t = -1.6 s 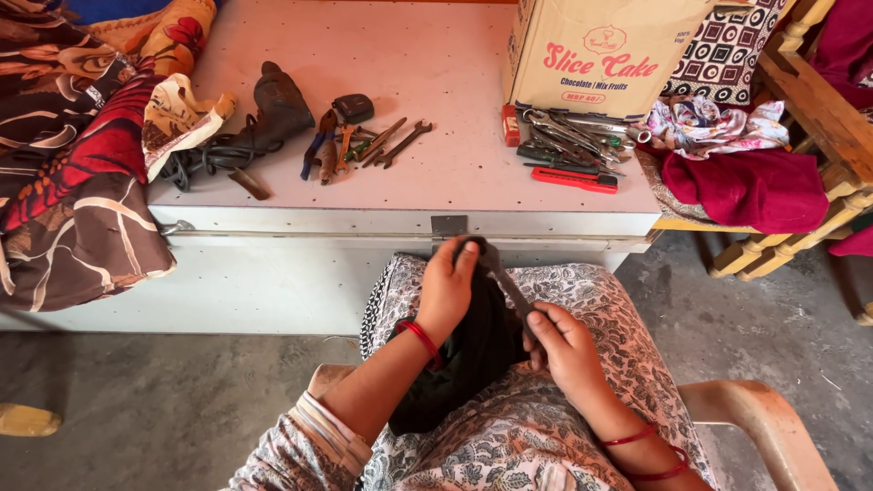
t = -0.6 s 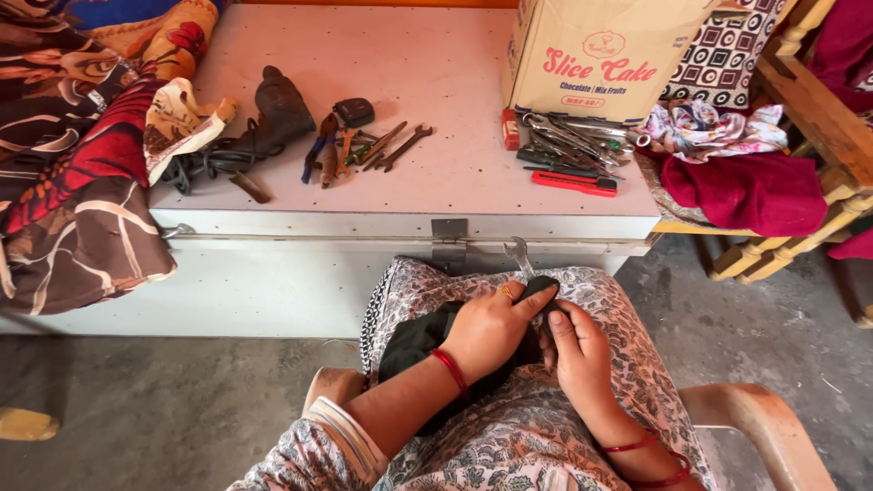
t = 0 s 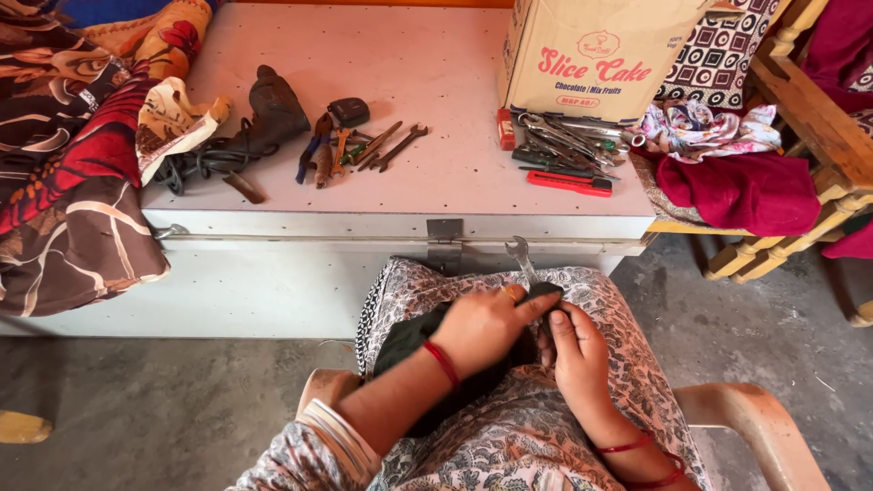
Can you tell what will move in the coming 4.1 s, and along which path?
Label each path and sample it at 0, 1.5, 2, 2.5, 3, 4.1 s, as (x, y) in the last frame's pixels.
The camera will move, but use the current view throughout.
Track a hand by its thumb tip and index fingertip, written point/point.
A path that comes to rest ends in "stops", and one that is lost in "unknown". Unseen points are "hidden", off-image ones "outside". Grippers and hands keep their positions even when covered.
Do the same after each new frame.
dark cleaning cloth: (434, 349) (442, 359) (445, 358) (443, 367) (458, 371) (459, 369)
left hand: (522, 316)/(554, 294) (519, 316)/(540, 287) (518, 327)/(529, 292) (510, 315)/(536, 279) (495, 293)/(514, 253) (492, 294)/(514, 260)
right hand: (557, 314)/(541, 305) (541, 321)/(534, 309) (539, 321)/(531, 310) (547, 318)/(541, 305) (557, 317)/(544, 302) (540, 320)/(536, 303)

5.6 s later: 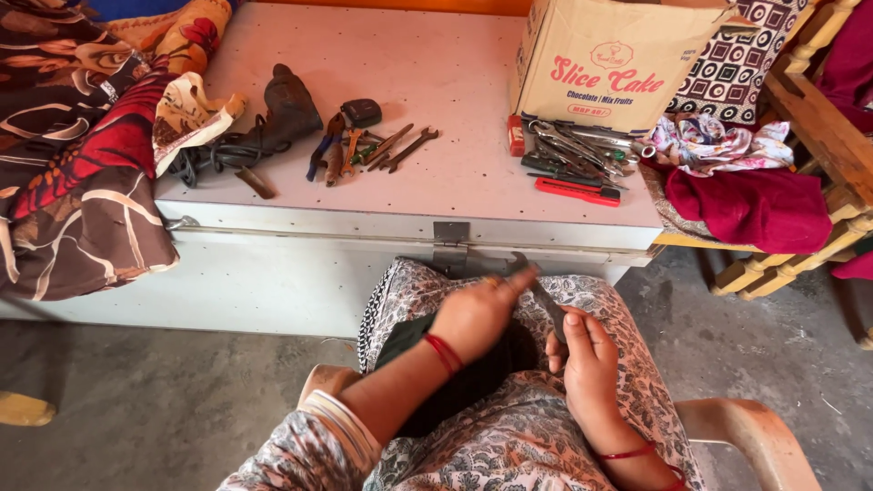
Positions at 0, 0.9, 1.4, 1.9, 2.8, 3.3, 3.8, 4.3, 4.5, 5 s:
open-ended metal wrench: (547, 303) (541, 304) (538, 305) (534, 306) (536, 311) (512, 289) (524, 296) (555, 296) (536, 300) (532, 295)
dark cleaning cloth: (453, 374) (429, 347) (427, 348) (427, 348) (427, 348) (458, 367) (456, 372) (465, 362) (436, 351) (430, 348)
left hand: (499, 301)/(531, 270) (529, 338)/(559, 304) (517, 333)/(555, 301) (525, 331)/(547, 294) (530, 339)/(550, 307) (514, 301)/(509, 282) (530, 316)/(537, 317) (493, 283)/(500, 250) (530, 333)/(558, 301) (527, 330)/(558, 304)
right hand: (573, 317)/(555, 311) (569, 315)/(552, 307) (567, 315)/(549, 309) (560, 319)/(542, 316) (564, 317)/(545, 319) (561, 320)/(546, 307) (541, 320)/(532, 332) (553, 319)/(546, 325) (553, 323)/(541, 328) (553, 325)/(542, 333)

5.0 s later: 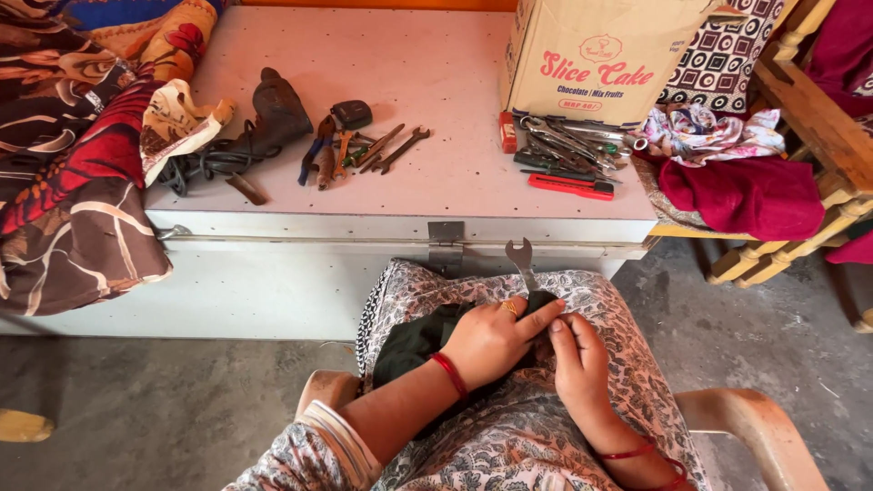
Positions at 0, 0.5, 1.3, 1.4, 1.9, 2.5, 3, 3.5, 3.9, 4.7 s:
open-ended metal wrench: (533, 293) (531, 314) (529, 311) (529, 314) (534, 316) (531, 313) (527, 316) (540, 318) (535, 325) (533, 310)
dark cleaning cloth: (431, 349) (457, 372) (467, 364) (467, 365) (469, 368) (466, 370) (461, 366) (453, 368) (443, 358) (458, 359)
left hand: (529, 329)/(560, 302) (513, 309)/(540, 279) (501, 292)/(513, 248) (500, 294)/(510, 257) (513, 294)/(513, 262) (491, 291)/(520, 255) (476, 273)/(491, 251) (498, 301)/(528, 268) (501, 308)/(521, 269) (479, 287)/(509, 259)
right hand: (555, 323)/(544, 331) (538, 327)/(526, 331) (528, 331)/(532, 323) (528, 333)/(534, 324) (533, 330)/(532, 336) (532, 329)/(533, 336) (529, 333)/(533, 332) (552, 313)/(533, 330) (546, 316)/(530, 333) (542, 316)/(525, 329)

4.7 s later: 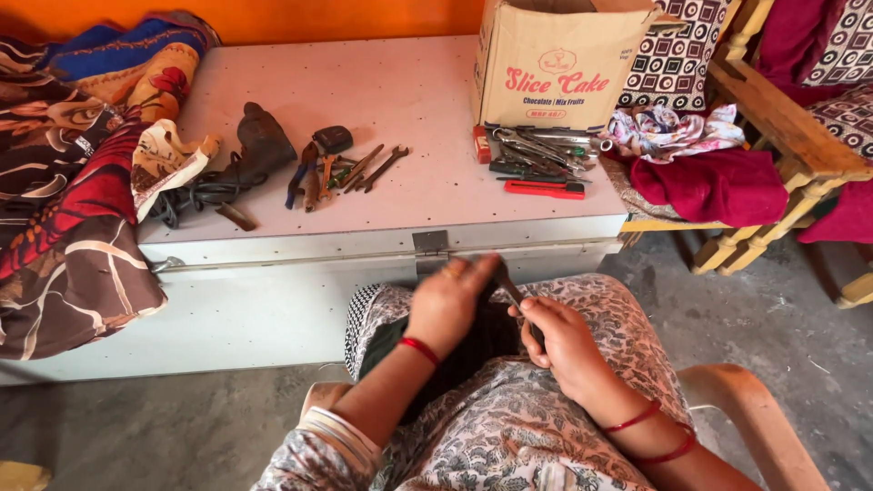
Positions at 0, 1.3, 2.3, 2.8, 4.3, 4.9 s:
left hand: (465, 284)/(490, 254) (492, 284)/(485, 286) (480, 286)/(482, 261) (477, 289)/(504, 259) (485, 298)/(510, 270) (481, 302)/(502, 270)
right hand: (528, 304)/(514, 319) (518, 327)/(512, 330) (534, 309)/(524, 317) (553, 301)/(529, 314) (526, 313)/(529, 280) (533, 309)/(526, 285)

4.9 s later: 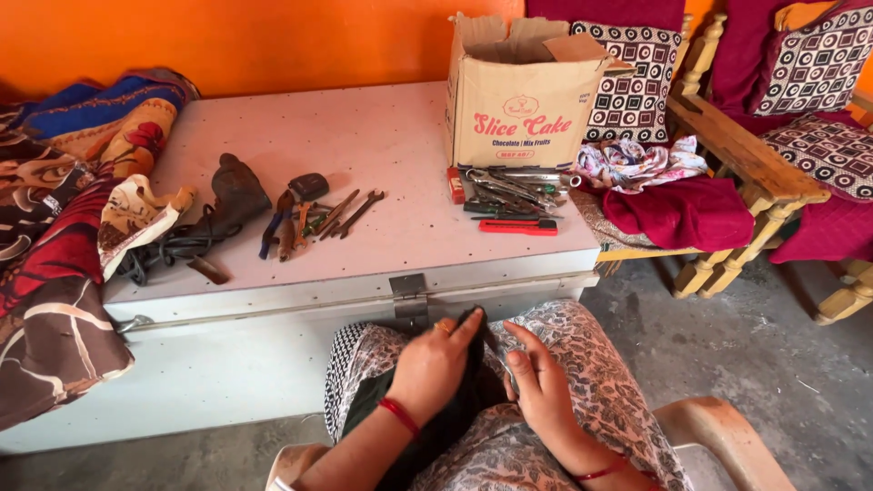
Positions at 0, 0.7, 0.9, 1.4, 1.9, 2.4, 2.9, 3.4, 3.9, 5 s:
open-ended metal wrench: (501, 355) (516, 338) (514, 337) (488, 344) (494, 342) (501, 355) (520, 343) (504, 345) (506, 341) (496, 338)
dark cleaning cloth: (434, 409) (403, 388) (408, 399) (440, 395) (425, 402) (426, 397) (400, 394) (399, 393) (405, 400) (426, 390)
left hand: (459, 346)/(479, 312) (490, 366)/(518, 332) (474, 354)/(504, 322) (461, 312)/(469, 312) (480, 329)/(481, 336) (476, 355)/(480, 348) (492, 359)/(505, 329) (474, 351)/(490, 327) (467, 345)/(485, 321) (415, 287)/(421, 283)
right hand: (511, 352)/(505, 327) (533, 339)/(521, 314) (537, 339)/(519, 317) (487, 358)/(489, 329) (490, 364)/(490, 333) (496, 365)/(497, 352) (531, 337)/(525, 331) (511, 353)/(511, 342) (514, 347)/(519, 341) (507, 352)/(498, 352)

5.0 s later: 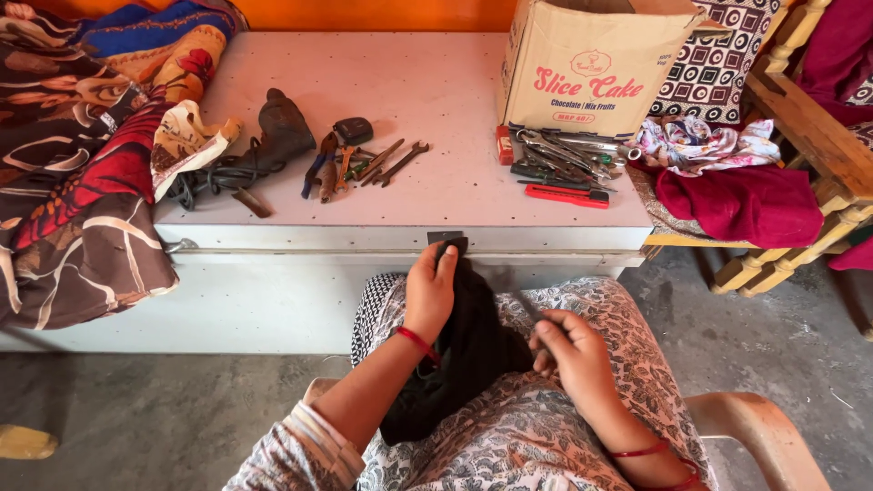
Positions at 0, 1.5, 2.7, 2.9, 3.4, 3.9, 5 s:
dark cleaning cloth: (456, 352) (450, 366) (438, 364) (442, 372) (437, 368) (451, 365) (453, 351)
left hand: (456, 249)/(462, 246) (506, 315)/(545, 289) (496, 305)/(520, 264) (491, 300)/(519, 261) (506, 308)/(528, 282) (498, 303)/(525, 275) (464, 268)/(473, 248)
right hand: (542, 326)/(532, 326) (593, 311)/(555, 315) (545, 324)/(541, 322) (545, 325)/(543, 322) (549, 323)/(545, 319) (549, 324)/(545, 320) (566, 315)/(550, 321)

